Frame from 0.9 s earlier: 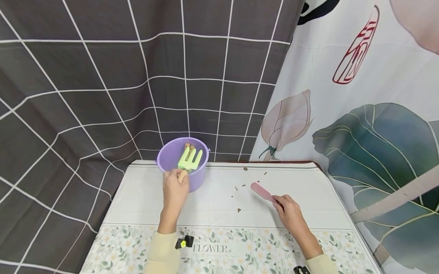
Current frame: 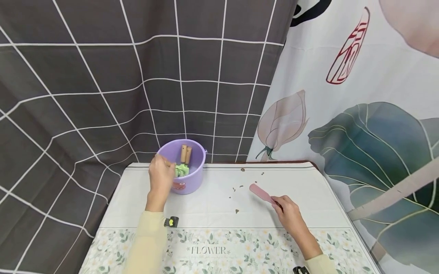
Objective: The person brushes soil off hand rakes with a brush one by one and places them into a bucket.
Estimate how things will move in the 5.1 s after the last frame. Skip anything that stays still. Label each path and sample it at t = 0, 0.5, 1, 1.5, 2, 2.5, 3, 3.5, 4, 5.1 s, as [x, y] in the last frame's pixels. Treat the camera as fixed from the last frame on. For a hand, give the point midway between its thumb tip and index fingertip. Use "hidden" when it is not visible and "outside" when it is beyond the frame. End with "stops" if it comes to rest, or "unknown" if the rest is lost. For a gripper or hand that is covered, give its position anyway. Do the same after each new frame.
left hand: [171, 163] [170, 151] [175, 152] [183, 161] [187, 162] [188, 161] [184, 160] [185, 152] [188, 157] [207, 195]
right hand: [276, 202] [276, 203] [276, 203] [277, 202] [277, 203] [278, 203] [279, 202] [282, 201] [284, 204] [277, 211]

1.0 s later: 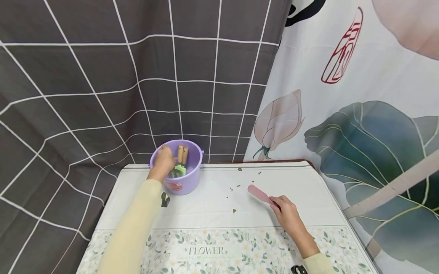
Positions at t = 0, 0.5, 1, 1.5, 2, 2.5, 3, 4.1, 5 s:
pink cleaning brush: [264, 197] [265, 196] [264, 197] [265, 197] [266, 195] [270, 193] [272, 197] [265, 204] [263, 211]
left hand: [172, 153] [179, 162] [183, 163] [184, 161] [181, 160] [182, 153] [184, 158] [204, 195] [204, 205]
right hand: [273, 202] [274, 201] [274, 202] [275, 203] [276, 202] [279, 200] [281, 203] [274, 211] [271, 218]

